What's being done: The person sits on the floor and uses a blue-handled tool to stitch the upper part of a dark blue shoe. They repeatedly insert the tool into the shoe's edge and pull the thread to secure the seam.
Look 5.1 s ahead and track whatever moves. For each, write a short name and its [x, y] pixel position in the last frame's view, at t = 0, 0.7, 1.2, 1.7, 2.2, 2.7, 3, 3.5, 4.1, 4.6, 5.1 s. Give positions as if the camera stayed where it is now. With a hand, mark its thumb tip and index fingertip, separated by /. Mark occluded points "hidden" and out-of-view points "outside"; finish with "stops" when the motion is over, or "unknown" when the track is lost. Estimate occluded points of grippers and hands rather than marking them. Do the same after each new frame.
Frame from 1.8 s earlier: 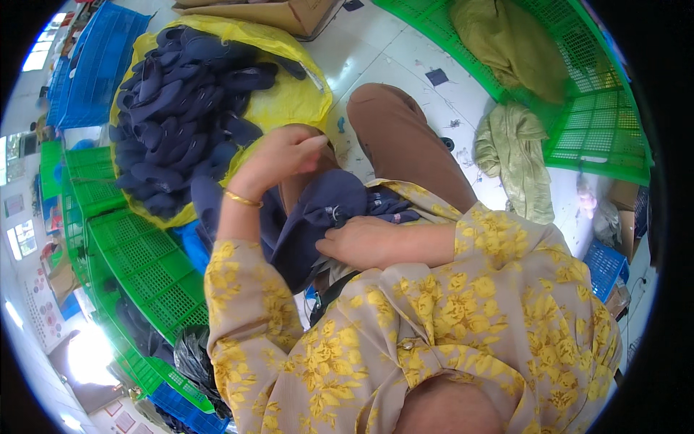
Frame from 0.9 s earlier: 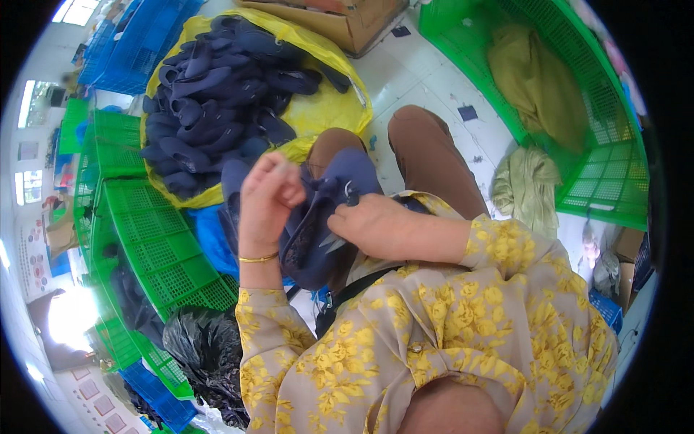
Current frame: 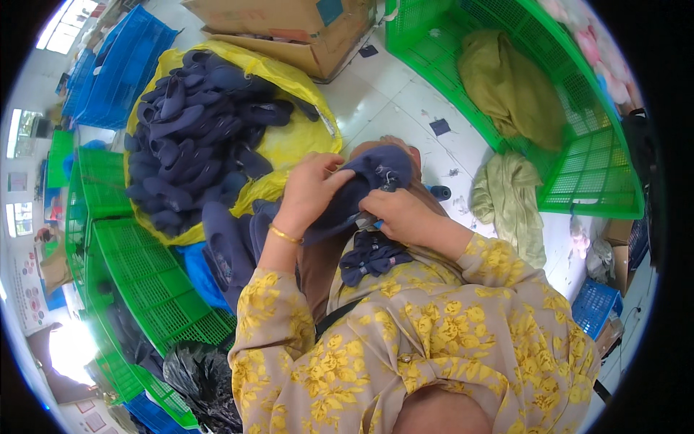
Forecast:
navy shoe with bow: [356, 191] [344, 212] [344, 212] [354, 207] [359, 208] [360, 209] [357, 212] [359, 214] [373, 204] [362, 211] [360, 212]
black thread snips: [374, 212] [398, 211] [440, 198] [440, 217] [430, 212] [420, 208] [435, 200] [442, 191] [467, 188] hidden hidden
left hand: [341, 173]/[336, 167] [256, 191]/[262, 182] [216, 157]/[215, 151] [353, 178]/[350, 173] [352, 181]/[350, 176] [355, 179]/[357, 177] [351, 177]/[353, 177] [350, 180]/[351, 184] [370, 194]/[362, 180] [355, 183]/[356, 182] [354, 182]/[356, 183]
right hand: [380, 220]/[367, 210] [400, 214]/[390, 204] [427, 204]/[423, 206] [426, 220]/[424, 218] [546, 264]/[544, 265] [414, 211]/[413, 200] [407, 204]/[414, 213] [416, 193]/[436, 207] [461, 198]/[460, 190] [385, 207]/[385, 207] [385, 205]/[379, 202]

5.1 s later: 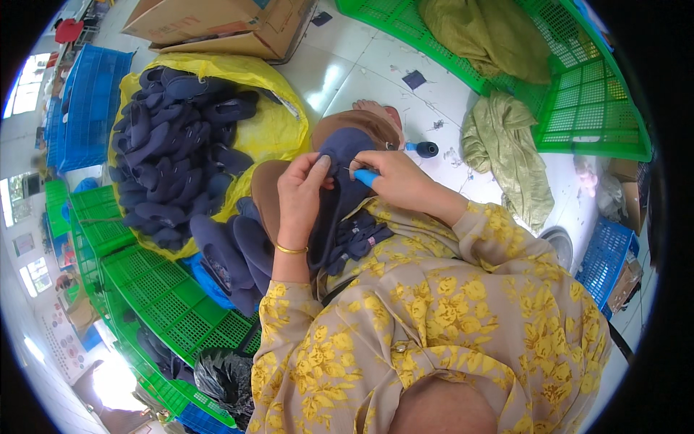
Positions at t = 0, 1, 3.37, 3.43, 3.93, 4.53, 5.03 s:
navy shoe with bow: [338, 190] [340, 192] [346, 174] [353, 168] [362, 160] [354, 159] [345, 161]
left hand: [326, 159]/[330, 158] [331, 160]/[335, 166] [333, 157]/[332, 159] [332, 155]/[329, 155] [356, 144]/[346, 154] [345, 159]/[343, 157] [345, 165]/[344, 166]

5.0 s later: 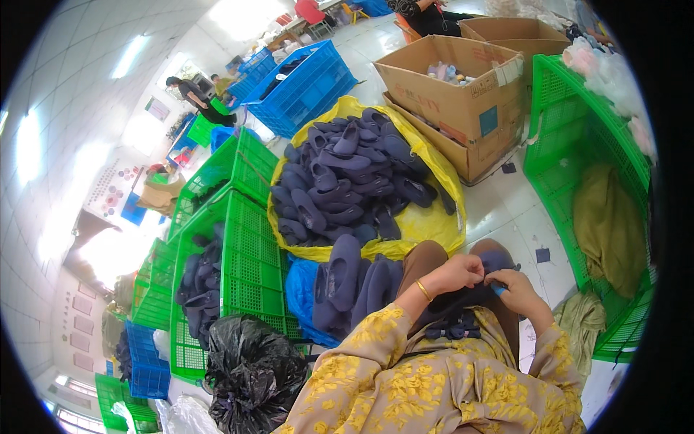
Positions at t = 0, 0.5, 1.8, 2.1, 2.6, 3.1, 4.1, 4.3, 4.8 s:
navy shoe with bow: [483, 277] [475, 281] [478, 288] [468, 282] [468, 282] [468, 282] [468, 282] [477, 278] [476, 283]
black thread snips: hidden [550, 256] hidden [577, 337] [561, 330] [557, 332] [532, 300] [515, 290] [510, 288]
left hand: [480, 279]/[479, 279] [472, 267]/[472, 267] [482, 275]/[472, 268] [420, 346]/[418, 342] [422, 378]/[431, 370] [436, 409]/[455, 389] [432, 386]/[456, 364] [479, 290]/[474, 279] [480, 261]/[479, 263]
right hand: [498, 289]/[490, 282] [542, 257]/[539, 255] [602, 367]/[604, 362] [571, 337]/[574, 329] [554, 334]/[557, 324] [550, 331]/[552, 326] [521, 299]/[522, 293] [502, 289]/[507, 277] [492, 294]/[492, 294]

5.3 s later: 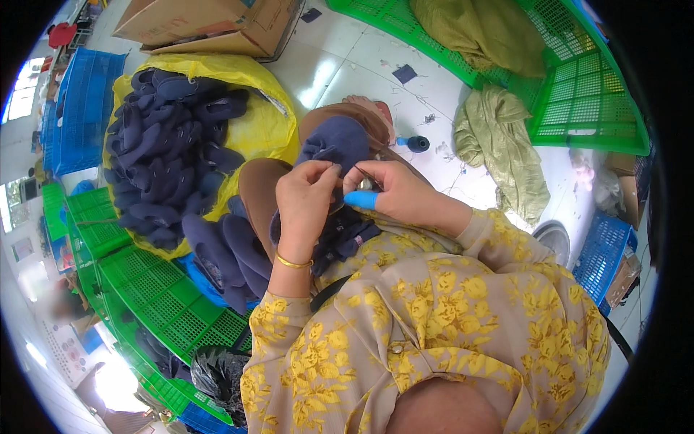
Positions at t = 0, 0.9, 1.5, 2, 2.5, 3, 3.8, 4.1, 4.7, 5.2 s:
navy shoe with bow: [327, 163] [319, 168] [322, 166] [332, 167] [335, 166] [336, 166] [328, 177] [328, 176] [313, 184] [135, 343]
black thread snips: [369, 180] [366, 147] [389, 104] [564, 104] [597, 123] [540, 121] [356, 146] [356, 146] [389, 149] [434, 101]
left hand: [338, 166]/[338, 170] [342, 182]/[341, 181] [337, 177]/[335, 178] [327, 164]/[322, 163] [334, 162]/[334, 159] [324, 153]/[323, 150] [323, 156]/[324, 157] [324, 154]/[324, 157] [275, 209]/[270, 202] [153, 329]/[156, 319]
right hand: [351, 201]/[349, 195] [345, 167]/[341, 165] [363, 110]/[354, 109] [564, 94]/[563, 90] [597, 110]/[596, 104] [552, 98]/[555, 79] [360, 168]/[354, 157] [359, 167]/[353, 157] [361, 159]/[349, 147] [417, 109]/[413, 102]

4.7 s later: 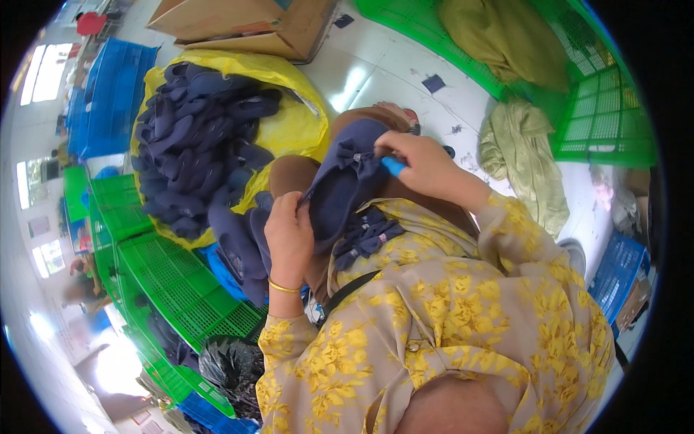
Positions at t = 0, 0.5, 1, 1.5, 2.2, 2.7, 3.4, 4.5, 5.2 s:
navy shoe with bow: [343, 182] [145, 325] hidden hidden hidden hidden hidden hidden hidden
plain navy shoe: [235, 241] [235, 241] [238, 235] [212, 211] [345, 185] stops
black thread snips: [418, 154] [461, 111] [459, 128] [456, 141] [400, 207] [413, 171] [407, 198] [410, 186] [397, 203]
navy fabric bow: hidden hidden hidden hidden [374, 236] [389, 206] [367, 217] [353, 221] [369, 230]
left hand: [305, 203]/[300, 196] [168, 311]/[172, 302] [241, 245]/[229, 242] [238, 243]/[229, 238] [361, 254]/[354, 242] [358, 244]/[354, 228] [349, 220]/[346, 204] [344, 211]/[348, 217] [356, 237]/[354, 229]
right hand: [391, 161]/[379, 150] [446, 118]/[442, 111] [444, 135]/[442, 132] [442, 149]/[441, 145] [392, 231]/[377, 223] [388, 196]/[386, 187] [388, 219]/[383, 216] [396, 224]/[394, 216] [382, 221]/[381, 228]

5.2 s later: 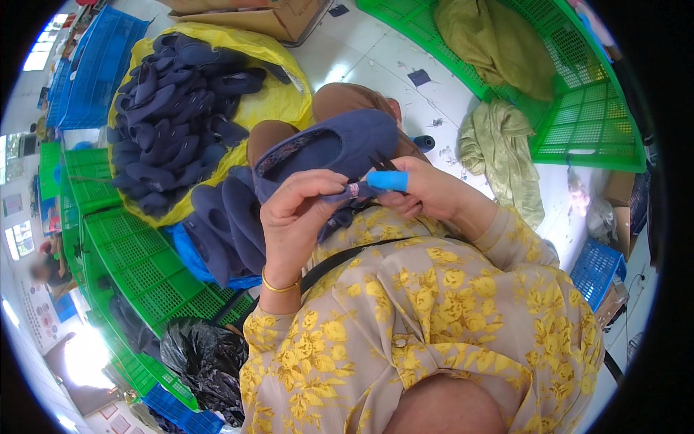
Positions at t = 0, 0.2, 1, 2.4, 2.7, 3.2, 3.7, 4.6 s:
black thread snips: [383, 165] [401, 153] [412, 158] [403, 221] [399, 232] [401, 219] stops
navy fabric bow: [352, 191] [358, 182] [348, 205] [349, 243] [352, 244] [357, 251] stops
left hand: [338, 197]/[337, 186] [306, 189]/[310, 170] [346, 215]/[343, 200] [345, 247]/[331, 244] [346, 248]/[336, 245] [352, 250]/[346, 248] [359, 249]/[356, 244] [360, 256]/[360, 242]
right hand: [367, 182]/[365, 191] [376, 180]/[372, 173] [386, 192]/[379, 184] [405, 232]/[367, 230] [406, 232]/[371, 234] [402, 240]/[370, 241] [393, 251]/[375, 235] [416, 248]/[369, 241]

